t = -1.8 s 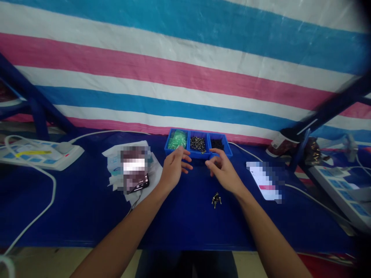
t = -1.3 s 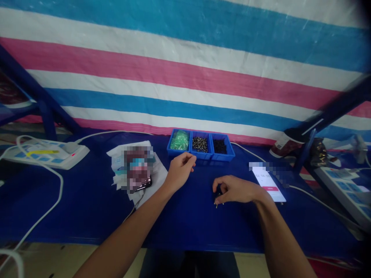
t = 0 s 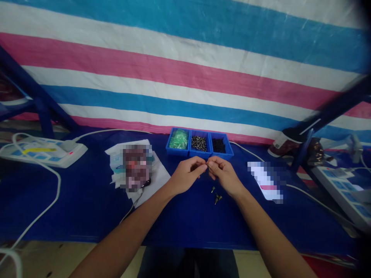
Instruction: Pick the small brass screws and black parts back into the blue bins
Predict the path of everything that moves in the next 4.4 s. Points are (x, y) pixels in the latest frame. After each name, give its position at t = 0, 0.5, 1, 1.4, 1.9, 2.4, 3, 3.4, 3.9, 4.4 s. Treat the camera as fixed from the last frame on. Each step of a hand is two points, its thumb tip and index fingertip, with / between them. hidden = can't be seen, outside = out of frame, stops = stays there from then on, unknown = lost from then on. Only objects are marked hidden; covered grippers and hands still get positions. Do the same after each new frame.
brass screw with black sleeve: (213, 190) (213, 190) (213, 190) (213, 190) (210, 188) (208, 171) (205, 164) (203, 165) (207, 164) hidden
left hand: (207, 166)/(207, 168) (207, 167)/(207, 171) (204, 167)/(202, 172) (199, 160)/(198, 166) (201, 167)/(200, 168) (202, 169)/(202, 169) (204, 168)/(206, 167) (202, 168)/(206, 167) (206, 171)/(209, 162) (195, 159)/(197, 158)
right hand: (209, 162)/(208, 166) (209, 161)/(208, 165) (207, 163)/(208, 174) (211, 159)/(214, 148) (209, 192)/(212, 187) (213, 176)/(209, 176) (206, 164)/(209, 164) (203, 167)/(204, 169) (208, 164)/(209, 174) (214, 191)/(215, 185)

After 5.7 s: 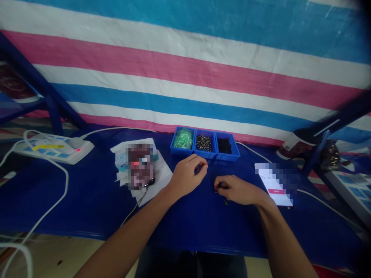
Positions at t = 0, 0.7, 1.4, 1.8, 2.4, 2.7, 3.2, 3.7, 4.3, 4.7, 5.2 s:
brass screw with black sleeve: (218, 188) (215, 191) (214, 173) (212, 170) (212, 171) (212, 167) hidden hidden hidden hidden hidden
brass screw with black sleeve: hidden hidden (218, 190) (218, 190) (218, 190) (218, 190) (218, 190) (217, 188) (216, 186) (213, 170) (211, 168)
left hand: (205, 166)/(207, 166) (205, 168)/(208, 168) (210, 177)/(215, 174) (211, 176)/(215, 172) (211, 176)/(216, 174) (211, 170)/(215, 169) (208, 164)/(207, 160) (198, 158)/(199, 161) (200, 161)/(201, 163) (207, 168)/(208, 169) (209, 170)/(209, 171)
right hand: (222, 192)/(217, 193) (218, 195)/(215, 193) (215, 174)/(217, 180) (213, 171)/(213, 176) (212, 173)/(218, 179) (214, 168)/(212, 171) (214, 166)/(215, 175) (212, 186)/(216, 181) (220, 189)/(216, 187) (217, 173)/(212, 175) (216, 171)/(210, 170)

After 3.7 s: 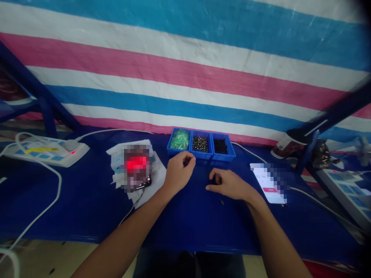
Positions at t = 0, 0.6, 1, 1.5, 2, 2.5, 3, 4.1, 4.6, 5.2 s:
brass screw with black sleeve: (213, 188) (213, 186) (210, 171) (207, 169) (208, 167) (206, 170) (206, 168) hidden hidden hidden
brass screw with black sleeve: (222, 202) (222, 202) (222, 202) (222, 202) (222, 202) (222, 202) (222, 202) (219, 195) (213, 176) (206, 166)
left hand: (194, 159)/(195, 161) (196, 162)/(198, 164) (203, 168)/(204, 169) (205, 170)/(206, 171) (207, 170)/(208, 171) (207, 171)/(206, 171) (206, 167)/(205, 171) (200, 162)/(200, 166) (205, 168)/(205, 168) (207, 166)/(207, 172)
right hand: (209, 186)/(212, 181) (216, 189)/(213, 187) (213, 173)/(209, 175) (212, 171)/(206, 170) (210, 170)/(206, 165) (207, 173)/(205, 171) (209, 170)/(207, 171) (223, 200)/(218, 197) (217, 178)/(214, 177) (208, 167)/(206, 165)

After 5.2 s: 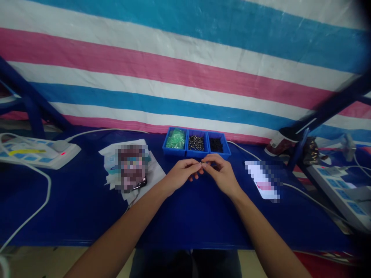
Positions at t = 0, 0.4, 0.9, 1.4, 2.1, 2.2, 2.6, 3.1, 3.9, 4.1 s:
blue plastic bin: (217, 144) (217, 144) (217, 144) (217, 144) (217, 144) (217, 144) (217, 142) (235, 138) (195, 165) (196, 165)
pile of small black parts: (216, 144) (216, 144) (216, 144) (216, 144) (216, 144) (216, 144) (215, 142) (234, 135) (191, 164) (192, 164)
left hand: (203, 165)/(203, 171) (202, 163)/(202, 170) (199, 159)/(199, 166) (195, 157)/(194, 162) (197, 166)/(203, 162) (199, 168)/(208, 167) (205, 176)/(201, 180) (195, 160)/(195, 163) (177, 148)/(182, 148) (178, 148)/(182, 146)
right hand: (203, 166)/(202, 164) (203, 167)/(200, 164) (206, 166)/(206, 172) (209, 159)/(212, 149) (210, 160)/(222, 169) (218, 153)/(226, 164) (223, 149)/(228, 152) (249, 152)/(254, 152) (213, 158)/(213, 154) (215, 156)/(215, 153)

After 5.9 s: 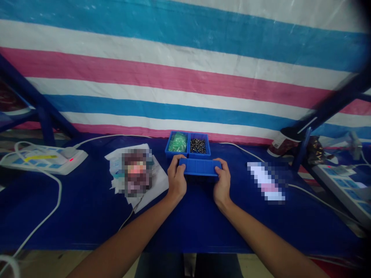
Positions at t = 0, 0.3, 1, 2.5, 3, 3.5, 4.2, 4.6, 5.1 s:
blue plastic bin: (200, 168) (199, 169) (200, 170) (197, 163) (233, 144) (222, 151) stops
pile of small black parts: (200, 184) (200, 184) (200, 184) (200, 184) (200, 184) (200, 184) (200, 191) (201, 190) (201, 186)
left hand: (183, 166)/(187, 162) (183, 165)/(187, 162) (183, 168)/(186, 162) (174, 154)/(181, 149) (176, 150)/(182, 150) (167, 167)/(177, 162) (184, 166)/(194, 165) (195, 167)/(203, 169) (196, 163)/(203, 168)
right hand: (218, 168)/(214, 163) (219, 169)/(215, 163) (220, 171)/(216, 163) (219, 171)/(220, 152) (250, 148)/(244, 148) (235, 150)/(236, 147) (216, 170)/(209, 165) (214, 169)/(205, 166) (208, 164)/(203, 163)

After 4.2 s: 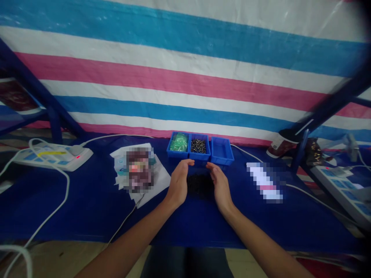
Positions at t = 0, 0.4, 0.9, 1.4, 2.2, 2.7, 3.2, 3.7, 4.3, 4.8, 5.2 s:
pile of small black parts: (200, 186) (201, 185) (202, 182) (202, 181) (199, 185) (202, 177) (201, 180) stops
left hand: (185, 164)/(195, 163) (195, 164)/(204, 167) (196, 161)/(203, 166) (199, 161)/(205, 167) (199, 163)/(205, 171) (197, 159)/(201, 166) (192, 156)/(198, 164) (200, 163)/(200, 162) (197, 158)/(200, 164) (198, 162)/(200, 165) (199, 163)/(200, 166)
right hand: (216, 168)/(209, 164) (213, 167)/(206, 165) (208, 163)/(203, 162) (209, 161)/(203, 160) (193, 200)/(194, 165) (200, 179)/(199, 161) (201, 176)/(201, 178) (206, 158)/(204, 158) (219, 153)/(220, 158) (228, 153)/(231, 162) (228, 152)/(233, 150)

